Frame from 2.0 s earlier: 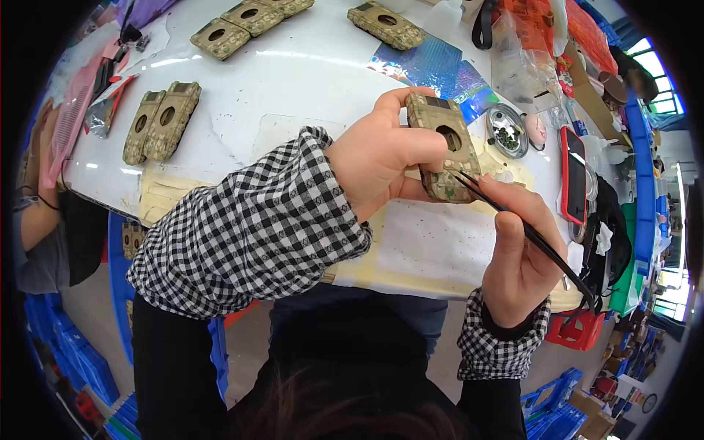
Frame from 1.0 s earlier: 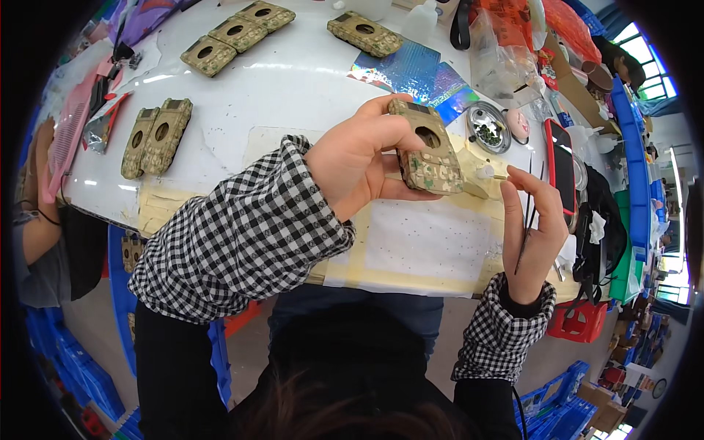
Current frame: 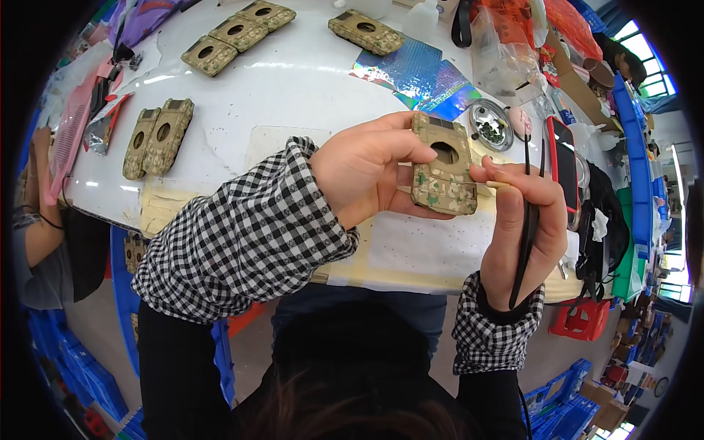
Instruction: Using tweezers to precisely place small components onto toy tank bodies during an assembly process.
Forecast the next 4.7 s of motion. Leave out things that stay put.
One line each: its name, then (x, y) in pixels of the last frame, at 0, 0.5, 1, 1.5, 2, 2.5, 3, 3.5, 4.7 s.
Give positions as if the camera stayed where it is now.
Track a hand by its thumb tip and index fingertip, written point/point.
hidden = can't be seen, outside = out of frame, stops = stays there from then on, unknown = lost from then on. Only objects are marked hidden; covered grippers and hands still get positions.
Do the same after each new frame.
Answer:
camouflage toy tank hull: (443, 164) (442, 164) (440, 163) (435, 158) (431, 159) (428, 157) (428, 156) (427, 157) (431, 163)
black tweezers: (530, 220) (527, 219) (565, 227) (532, 221) (527, 257) (522, 264) (527, 264) (527, 263) (546, 217)
thin glue applicator stick: (493, 184) (488, 181) (545, 183) (502, 174) stops
right hand: (499, 186)/(500, 178) (494, 182)/(498, 178) (554, 185)/(549, 182) (516, 182)/(527, 171) (506, 250)/(507, 235) (506, 257)/(503, 255) (513, 257)/(508, 257) (512, 256)/(507, 256) (516, 205)/(514, 197)

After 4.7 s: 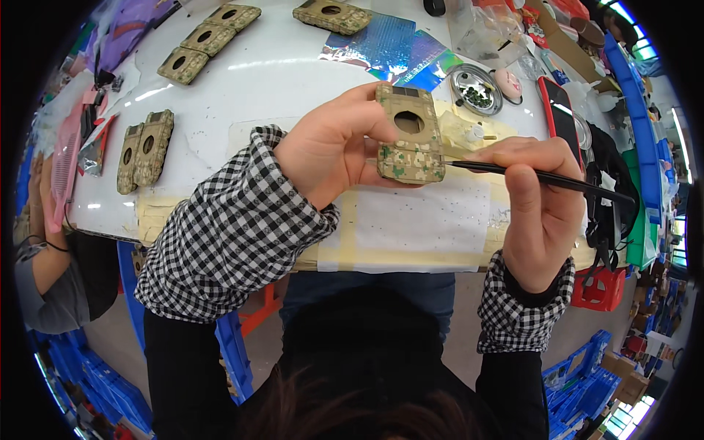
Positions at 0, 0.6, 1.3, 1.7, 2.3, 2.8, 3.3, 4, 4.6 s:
black tweezers: (541, 177) (513, 161) (512, 164) (511, 166) (510, 166) (508, 170) stops
left hand: (394, 123)/(411, 97) (400, 133)/(418, 102) (402, 138)/(416, 102) (403, 143)/(417, 101) (402, 133)/(418, 103) stops
right hand: (504, 166)/(503, 158) (465, 152)/(468, 147) (461, 156)/(466, 147) (458, 159)/(467, 147) (461, 161)/(468, 146) (459, 163)/(466, 149) (455, 167)/(465, 146) stops

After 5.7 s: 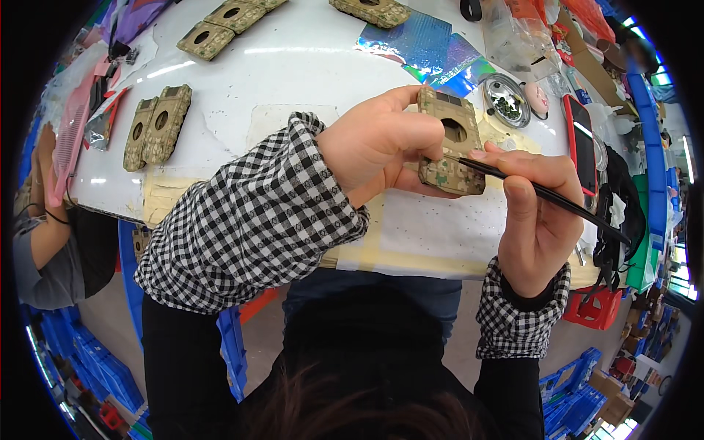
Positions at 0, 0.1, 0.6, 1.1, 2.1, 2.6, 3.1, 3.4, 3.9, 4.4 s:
camouflage toy tank hull: (451, 141) (450, 141) (451, 141) (451, 141) (452, 141) (451, 141) (450, 140) (450, 140) (464, 135) (459, 135)
black tweezers: (540, 190) (540, 190) (539, 189) (540, 189) (543, 193) (540, 194) (538, 193) (538, 192) (574, 164) (570, 156)
right hand: (497, 177)/(500, 164) (497, 177)/(500, 164) (497, 177)/(500, 164) (497, 177)/(500, 164) (504, 180)/(506, 164) (495, 181)/(502, 164) (490, 182)/(499, 163) (493, 180)/(500, 161) (579, 159)/(543, 133) (563, 142)/(539, 124)

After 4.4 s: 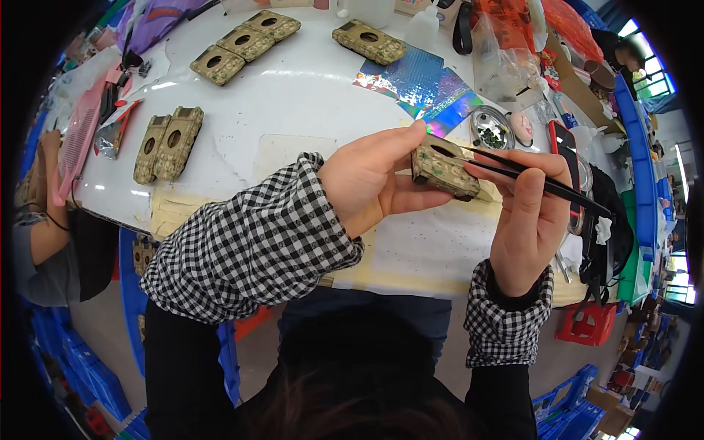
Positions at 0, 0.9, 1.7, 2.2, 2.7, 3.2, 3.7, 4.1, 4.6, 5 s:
camouflage toy tank hull: (444, 166) (439, 154) (443, 154) stops
black tweezers: (541, 181) (522, 218) (519, 230) stops
left hand: (415, 120)/(444, 144) (430, 122)/(428, 99) (435, 129)/(430, 93) (436, 129)/(430, 92) (435, 130)/(429, 93) (434, 130)/(431, 93) (438, 128)/(431, 87) stops
right hand: (535, 169)/(514, 155) (492, 211)/(495, 192) (483, 231)/(490, 205) (478, 231)/(489, 203) unknown

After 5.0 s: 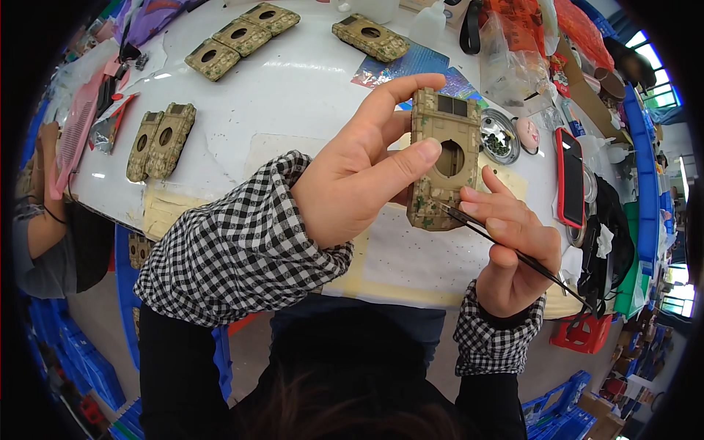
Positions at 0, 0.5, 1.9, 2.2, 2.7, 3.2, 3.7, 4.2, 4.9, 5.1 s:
camouflage toy tank hull: (444, 161) (443, 166) (434, 161) (434, 161) (432, 166) (433, 174) (433, 179) stops
black tweezers: (519, 255) (515, 253) (545, 238) (544, 240) (536, 246) (519, 226) (512, 233) stops
left hand: (439, 142)/(437, 86) (431, 139)/(433, 100) (406, 145)/(419, 118) (415, 155)/(417, 119) (414, 164)/(420, 122) (413, 177)/(423, 129) (413, 196)/(427, 128) unknown
right hand: (497, 260)/(498, 226) (490, 257)/(497, 220) (540, 253)/(536, 207) (532, 255)/(534, 208) (519, 257)/(525, 212) (495, 216)/(493, 200) (482, 225)/(483, 206) stops

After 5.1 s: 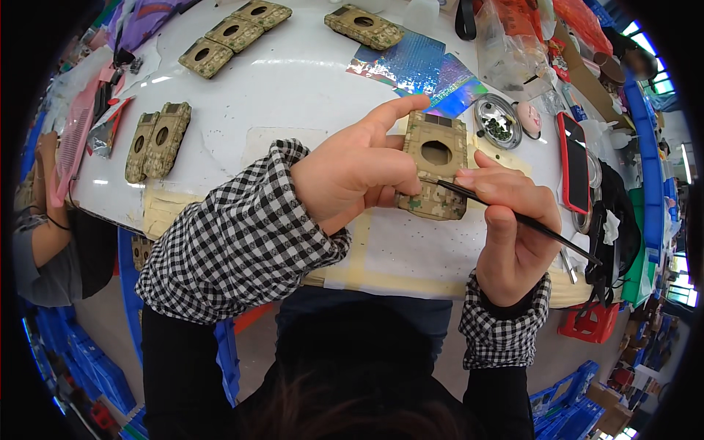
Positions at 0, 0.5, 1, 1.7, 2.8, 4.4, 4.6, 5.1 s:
black tweezers: (516, 217) (513, 214) (514, 216) (531, 213) (542, 217) hidden hidden hidden
left hand: (410, 183)/(427, 112) (409, 182)/(425, 112) (412, 181)/(425, 112) (413, 178)/(421, 106) (437, 176)/(435, 172) stops
right hand: (478, 207)/(480, 190) (476, 208)/(479, 190) (476, 206)/(478, 190) (505, 203)/(501, 186) (523, 202)/(510, 186) unknown

